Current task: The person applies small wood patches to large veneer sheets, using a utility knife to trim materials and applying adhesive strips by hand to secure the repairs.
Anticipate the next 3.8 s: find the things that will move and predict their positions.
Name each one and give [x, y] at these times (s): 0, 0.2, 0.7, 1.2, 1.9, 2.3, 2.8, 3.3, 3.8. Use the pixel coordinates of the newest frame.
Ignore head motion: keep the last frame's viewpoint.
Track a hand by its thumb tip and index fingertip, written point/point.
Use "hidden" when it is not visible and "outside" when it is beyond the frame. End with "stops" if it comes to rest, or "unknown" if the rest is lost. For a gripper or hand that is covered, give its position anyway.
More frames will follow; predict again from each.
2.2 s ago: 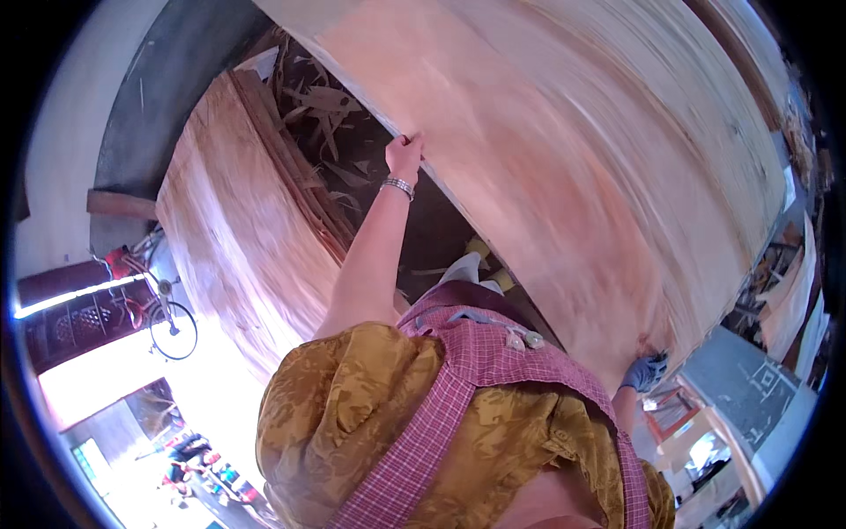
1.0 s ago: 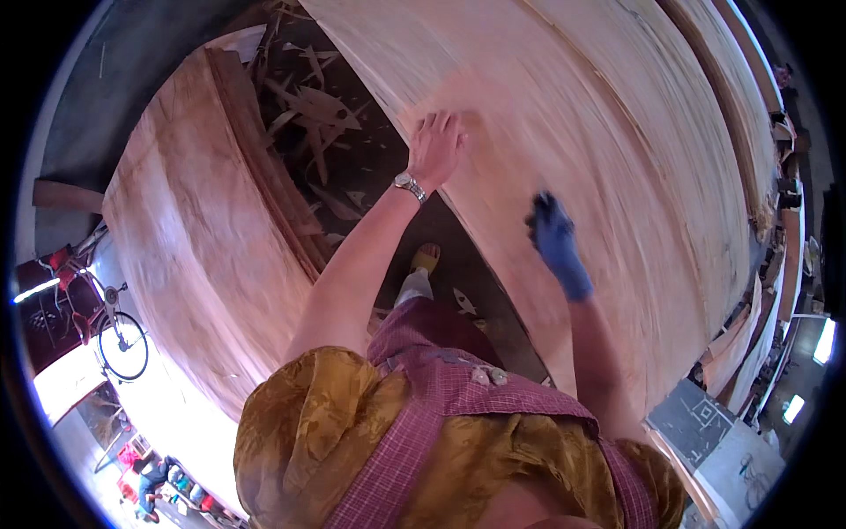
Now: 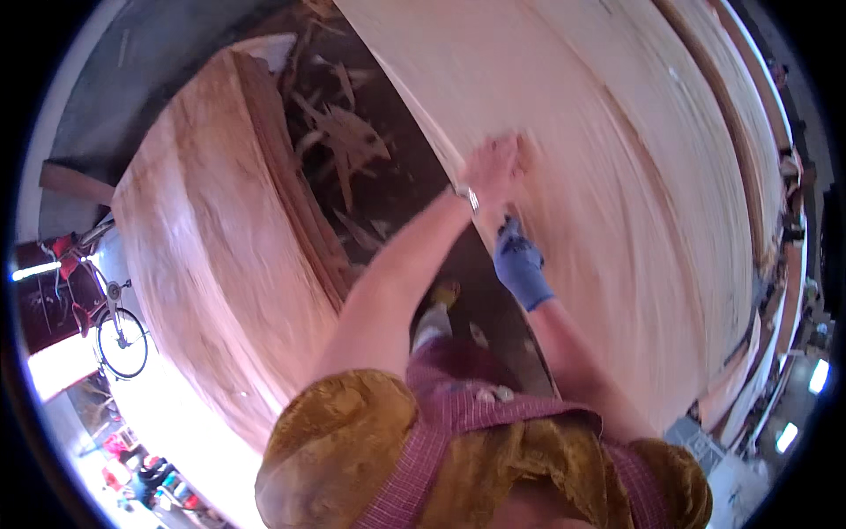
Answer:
black utility knife: [512, 218] [494, 261] [532, 159] [577, 211] [630, 353] [627, 386] [631, 446] [642, 439] [617, 391]
left hand: [512, 171]/[509, 138] [516, 178]/[510, 139] [524, 170]/[534, 117] [512, 174]/[541, 150] [605, 267]/[606, 255] [626, 355]/[627, 342] [623, 356]/[631, 344] [619, 359]/[627, 349] [606, 259]/[622, 247]
right hand: [501, 243]/[514, 223] [492, 285]/[505, 262] [534, 170]/[537, 159] [580, 223]/[582, 217] [628, 358]/[631, 352] [625, 390]/[626, 386] [629, 449]/[632, 445] [636, 442]/[638, 439] [618, 393]/[622, 391]

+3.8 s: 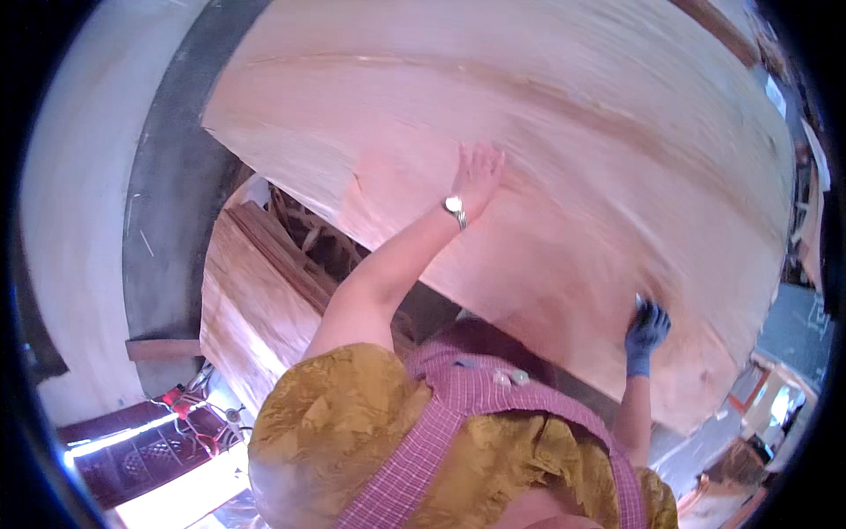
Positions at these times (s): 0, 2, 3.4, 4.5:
black utility knife: [641, 304] [304, 179] outside [373, 442]
short veneer offcut: hidden [170, 172] [354, 3] [390, 378]
left hand: [499, 180]/[508, 158] [162, 123]/[165, 121] outside [373, 168]/[383, 160]
right hand: [644, 307]/[648, 302] [303, 180]/[301, 164] outside [372, 434]/[372, 438]

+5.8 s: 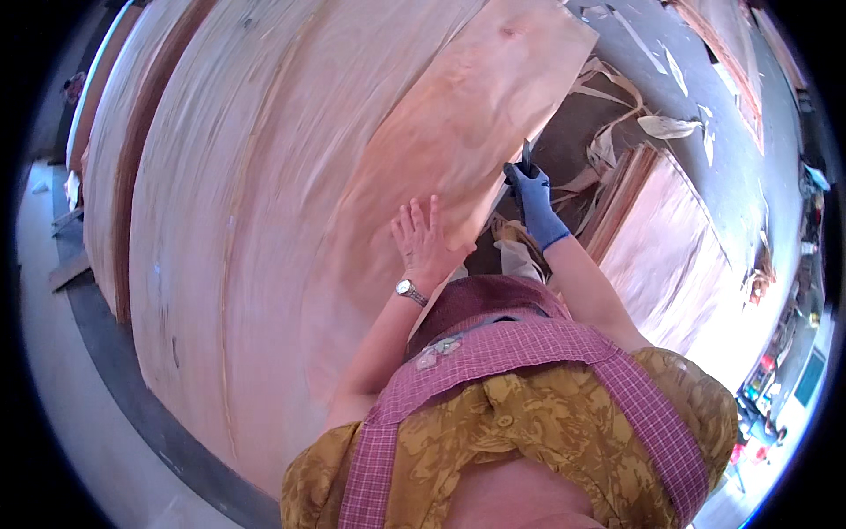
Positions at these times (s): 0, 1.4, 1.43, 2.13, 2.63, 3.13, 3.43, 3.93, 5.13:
pinkish veneer patch with a knot: [430, 165] [419, 172] [418, 168] [412, 217] [403, 231] [392, 246] [392, 246] [396, 240] [434, 176]
black utility knife: [526, 156] [483, 193] [483, 196] hidden hidden hidden hidden [556, 82] [562, 116]
long frayed veneer strip: hidden hidden hidden hidden hidden hidden hidden [525, 135] [531, 178]
left hand: [465, 241]/[434, 197] [450, 212]/[443, 202] [450, 210]/[443, 199] [321, 376]/[313, 397] [325, 375]/[315, 400] [339, 400]/[352, 406] [341, 403]/[349, 402] [356, 322]/[328, 336] [365, 156]/[363, 161]
right hand: [506, 166]/[510, 171] [493, 198]/[470, 169] [495, 206]/[470, 176] [512, 165]/[498, 152] [573, 100]/[569, 94] [577, 100]/[564, 85] [575, 94]/[559, 81] [561, 73]/[545, 70] [567, 102]/[553, 104]

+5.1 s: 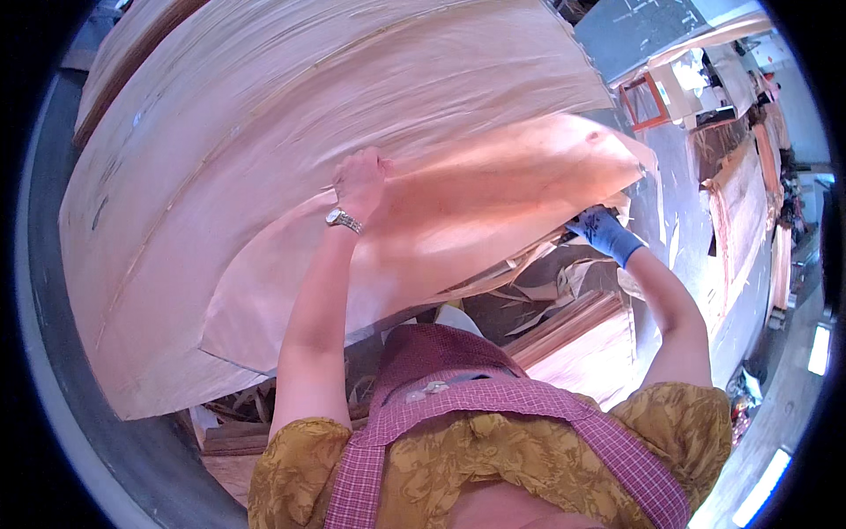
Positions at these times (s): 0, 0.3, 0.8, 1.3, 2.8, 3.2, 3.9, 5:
pinkish veneer patch with a knot: [430, 218] [443, 207] [445, 207] [429, 201] [384, 239] [438, 210] [516, 171] [501, 214]
black utility knife: [568, 237] [588, 270] [564, 245] [562, 239] [573, 226] [566, 233] [644, 262] [665, 174]
long frayed veneer strip: [509, 271] [511, 288] [456, 275] [457, 272] [479, 253] [460, 269] [535, 267] [584, 240]
left hand: [389, 163]/[383, 165] [384, 158]/[376, 157] [382, 161]/[372, 156] [390, 170]/[379, 159] [380, 237]/[336, 215] unknown
right hand: [580, 228]/[568, 223] [594, 265]/[590, 261] [576, 243]/[570, 237] [580, 238]/[572, 229] [580, 221]/[577, 213] [585, 230]/[577, 223] [636, 266]/[633, 261] [637, 190]/[622, 172]

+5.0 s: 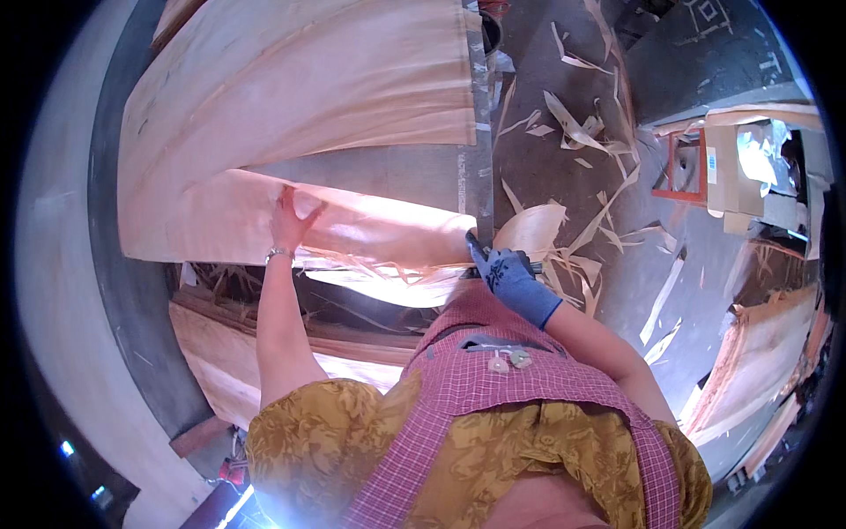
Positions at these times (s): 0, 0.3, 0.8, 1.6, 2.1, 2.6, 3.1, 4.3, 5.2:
pinkish veneer patch with a knot: [330, 222] [342, 212] [344, 202] [329, 204] stops
black utility knife: [476, 271] [475, 269] [478, 264] [393, 187] [344, 144] [342, 136] stops
long frayed veneer strip: [403, 284] [413, 287] [430, 289] [687, 44] outside stops
white adhesive tape strip: hidden hidden hidden hidden hidden hidden hidden outside [513, 67]
left hand: [317, 209]/[290, 186] [347, 184]/[301, 170] [444, 174]/[377, 145] [446, 178]/[380, 150] [449, 180]/[385, 153] [384, 92]/[359, 99] unknown
right hand: [490, 268]/[474, 236] [494, 269]/[474, 235] [498, 267]/[476, 237] outside [347, 130]/[328, 124] [454, 10]/[437, 8] outside outside [517, 59]/[486, 52]

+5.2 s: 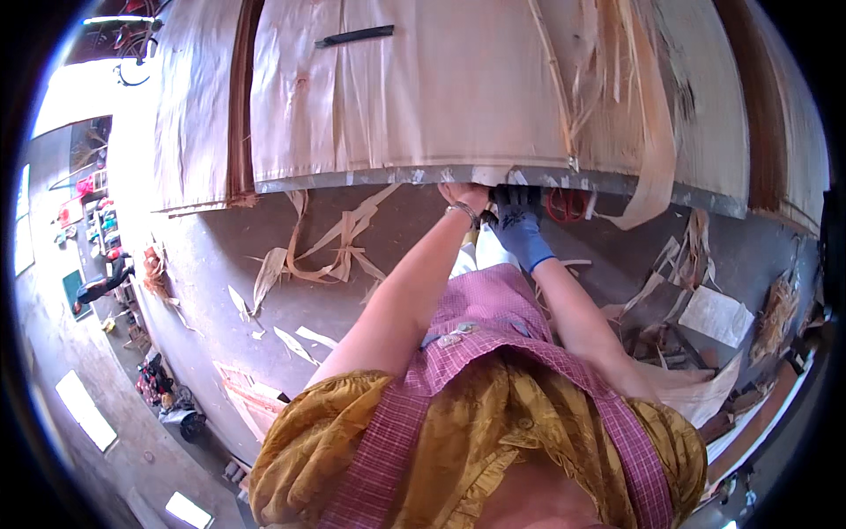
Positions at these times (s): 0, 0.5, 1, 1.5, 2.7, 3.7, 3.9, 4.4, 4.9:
white adhesive tape strip: [486, 212] [350, 257] [363, 162] [396, 159] [420, 83] [290, 17] [267, 10] outside outside
left hand: [487, 176]/[469, 164] [247, 295]/[240, 302] [329, 161]/[319, 164] [373, 187]/[357, 161] [367, 18]/outside outside outside outside outside
right hand: [487, 217]/[500, 185] [471, 223]/[476, 195] [386, 154]/[387, 158] [404, 143]/[410, 139] [397, 4]/[410, 5] outside outside outside outside

